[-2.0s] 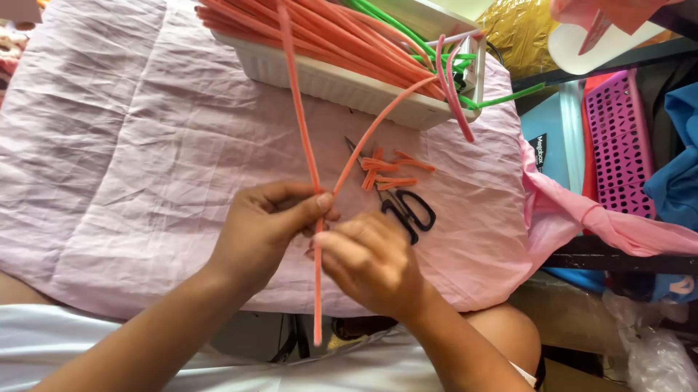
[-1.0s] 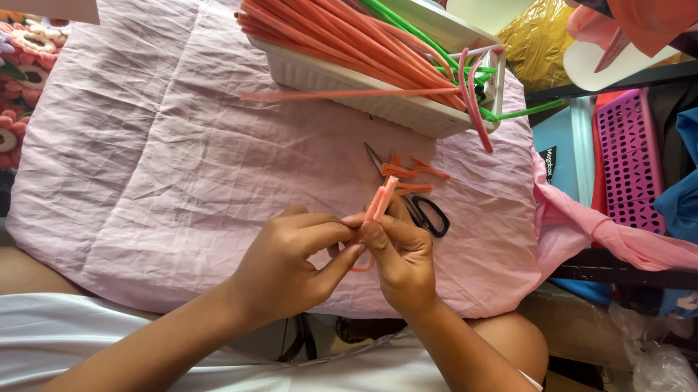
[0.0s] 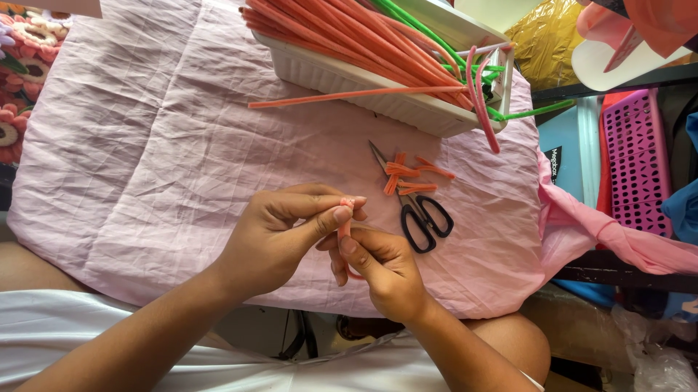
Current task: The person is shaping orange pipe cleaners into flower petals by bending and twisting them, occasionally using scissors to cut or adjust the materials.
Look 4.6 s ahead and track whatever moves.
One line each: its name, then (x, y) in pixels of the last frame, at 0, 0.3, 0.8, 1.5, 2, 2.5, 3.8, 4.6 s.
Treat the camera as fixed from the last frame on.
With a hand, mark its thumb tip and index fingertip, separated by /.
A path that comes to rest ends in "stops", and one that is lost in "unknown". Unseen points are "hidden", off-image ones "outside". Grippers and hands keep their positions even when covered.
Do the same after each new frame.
long orange pipe cleaner: (345, 237) (342, 241) (350, 264) (337, 196) (251, 134) (286, 207) (314, 198) (317, 209)
bundle of short orange pipe cleaner pieces: (402, 171) (402, 171) (402, 171) (402, 171) (402, 171) (402, 159) (354, 211) (355, 217)
left hand: (348, 214)/(367, 214) (350, 218)/(362, 226) (360, 220)/(373, 209) (323, 156)/(330, 147) (197, 69)/(202, 77) (321, 177)/(326, 179) (353, 199)/(359, 194) (356, 211)/(363, 210)
right hand: (345, 240)/(323, 251) (343, 243)/(320, 253) (358, 228)/(329, 233) (359, 235)/(366, 261) (389, 205)/(375, 224) (400, 171)/(403, 173) (363, 210)/(358, 208) (366, 208)/(366, 192)

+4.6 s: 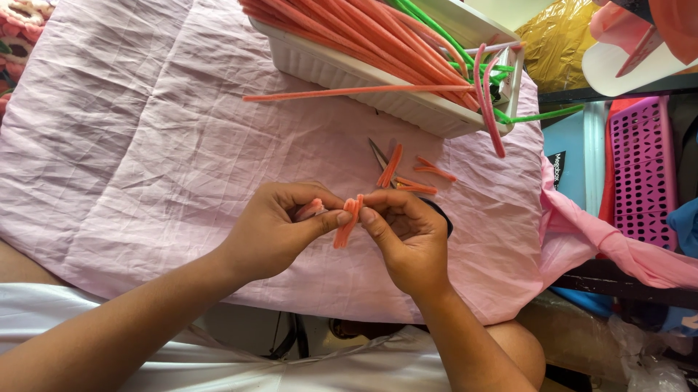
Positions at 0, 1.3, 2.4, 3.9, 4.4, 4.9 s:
long orange pipe cleaner: (309, 210) (308, 210) (280, 219) (321, 225) (303, 193) (302, 190)
bundle of short orange pipe cleaner pieces: (348, 220) (340, 228) (369, 210) (345, 225) (338, 224) (344, 230)
left hand: (350, 214)/(357, 213) (350, 219)/(347, 229) (309, 172)/(311, 200) (325, 215)/(332, 222) (295, 157)/(298, 165) (285, 146)/(287, 158)
right hand: (360, 210)/(361, 194) (356, 220)/(372, 207) (363, 218)/(375, 214) (343, 222)/(341, 224) (353, 219)/(342, 217) (345, 232)/(328, 235)

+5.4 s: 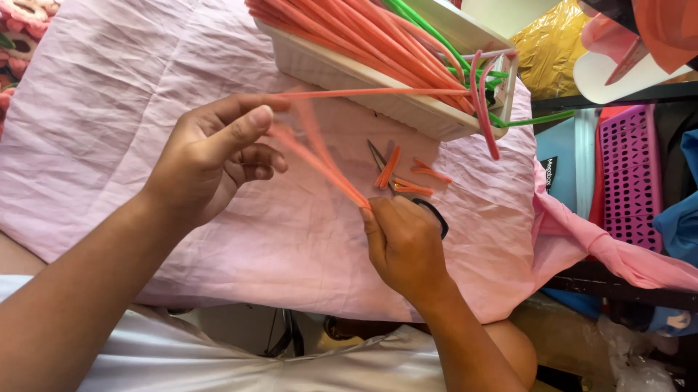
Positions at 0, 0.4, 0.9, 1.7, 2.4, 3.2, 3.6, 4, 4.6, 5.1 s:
long orange pipe cleaner: (322, 158) (307, 170) (318, 167) (302, 159) (322, 176) (323, 177) (308, 167) (296, 160) (298, 167) (296, 175)
bundle of short orange pipe cleaner pieces: (365, 208) (344, 217) (322, 231) (348, 229) (360, 250) (347, 258) (356, 244) (345, 238) (355, 237) (349, 234)
bundle of short orange pipe cleaner pieces: (412, 187) (412, 187) (410, 186) (375, 207) (367, 223) (364, 227) (339, 220) (341, 216) (345, 222) (346, 225)
left hand: (266, 117)/(286, 107) (342, 209)/(346, 199) (331, 199)/(332, 190) (329, 199)/(329, 189) (345, 216)/(351, 209) (351, 221)/(355, 214) (345, 208)/(345, 198) (334, 198)/(333, 189) (340, 211)/(341, 197) (351, 219)/(350, 206)
right hand: (368, 208)/(372, 220) (342, 218)/(349, 213) (418, 188)/(417, 182) (391, 203)/(385, 194) (358, 230)/(370, 213) (357, 227)/(368, 226) (342, 217)/(343, 203) (352, 213)/(345, 230) (360, 216)/(346, 239) (342, 240)/(335, 229)

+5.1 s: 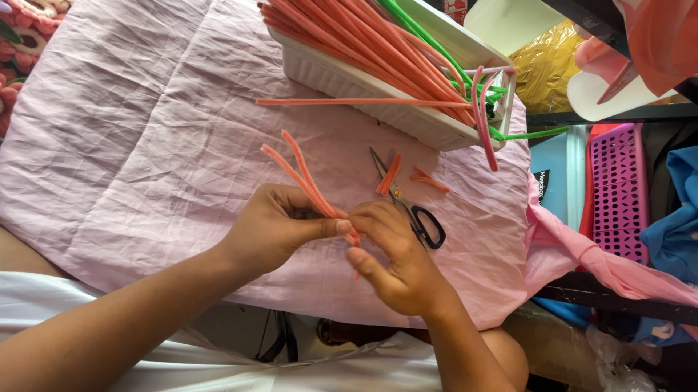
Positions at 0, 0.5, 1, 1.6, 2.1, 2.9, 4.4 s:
long orange pipe cleaner: (304, 183) (317, 178) (322, 178) (314, 181) (303, 184) (318, 205) (329, 206)
bundle of short orange pipe cleaner pieces: (354, 242) (359, 225) (375, 218) (365, 232) (364, 245) (361, 271) (372, 290)
bundle of short orange pipe cleaner pieces: (352, 233) hidden hidden hidden hidden hidden (380, 288)
left hand: (356, 227)/(355, 214) (311, 158)/(308, 164) (275, 134)/(281, 127) (359, 232)/(358, 217) (363, 240)/(364, 229) (358, 261)/(360, 264) (352, 255)/(349, 260)
right hand: (349, 247)/(341, 237) (355, 223)/(356, 226) (376, 221)/(377, 216) (372, 232)/(366, 221) (365, 235)/(359, 224) (368, 269)/(371, 306) (357, 256)/(355, 281)

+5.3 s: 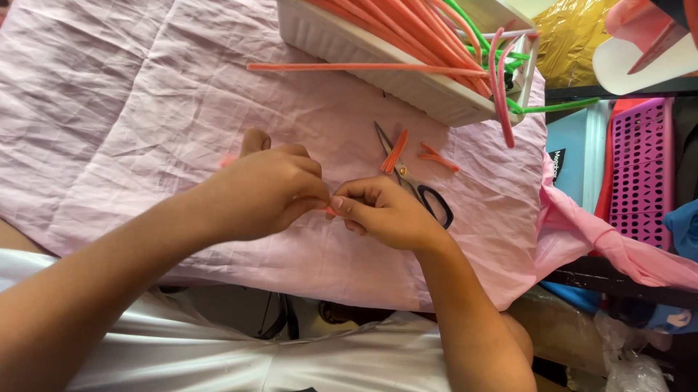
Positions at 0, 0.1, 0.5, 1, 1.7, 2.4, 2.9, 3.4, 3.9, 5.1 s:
long orange pipe cleaner: (323, 207) (318, 206) (293, 198) (295, 187) (288, 142) (266, 124) (268, 132) (251, 115) (262, 123) (256, 152)
bundle of short orange pipe cleaner pieces: (330, 213) (328, 213) (326, 204) (331, 197) (332, 189) (307, 189) (302, 187) (304, 186) (306, 188) (293, 200)
bundle of short orange pipe cleaner pieces: (352, 219) (349, 214) (339, 198) (343, 191) (344, 181) (311, 183) (316, 179) (316, 177) (306, 179) (298, 178)
left hand: (325, 202)/(320, 212) (316, 197)/(319, 215) (293, 190)/(296, 173) (285, 185)/(281, 180) (297, 173)/(296, 175) (270, 179)/(268, 177) (264, 171)/(263, 172) (282, 180)/(283, 175) (265, 185)/(273, 186) (241, 232)/(279, 181)
right hand: (333, 200)/(332, 223) (332, 201)/(330, 222) (334, 203)/(328, 207) (344, 197)/(338, 199) (341, 181)/(335, 184) (318, 186)/(316, 182) (312, 181)/(312, 185) (311, 176)/(307, 183) (314, 179)/(314, 179) (313, 172)/(311, 174)

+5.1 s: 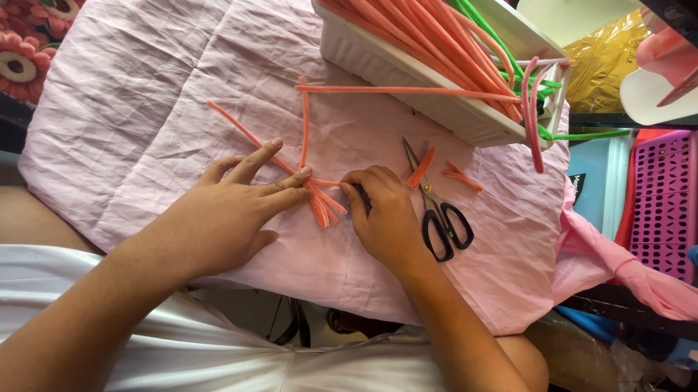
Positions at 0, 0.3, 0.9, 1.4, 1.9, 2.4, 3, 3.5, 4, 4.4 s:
bundle of short orange pipe cleaner pieces: (322, 210) (322, 210) (319, 210) (319, 214) (320, 202) (320, 211) (322, 212) (330, 203) (308, 217) (309, 216)
left hand: (269, 238)/(310, 192) (266, 232)/(316, 191) (270, 232)/(310, 194) (280, 239)/(308, 201) (278, 234)/(313, 193) (278, 238)/(312, 194) (276, 240)/(313, 193) (292, 240)/(321, 184) (281, 239)/(311, 195) (283, 237)/(316, 193)
right hand: (346, 185)/(343, 187) (352, 189)/(329, 179) (329, 196)/(328, 192) (341, 172)/(341, 173) (321, 208)/(335, 212) (337, 206)/(340, 209) (335, 208)/(334, 206) (335, 184)/(334, 185) (340, 178)/(340, 181) (324, 196)/(331, 197)

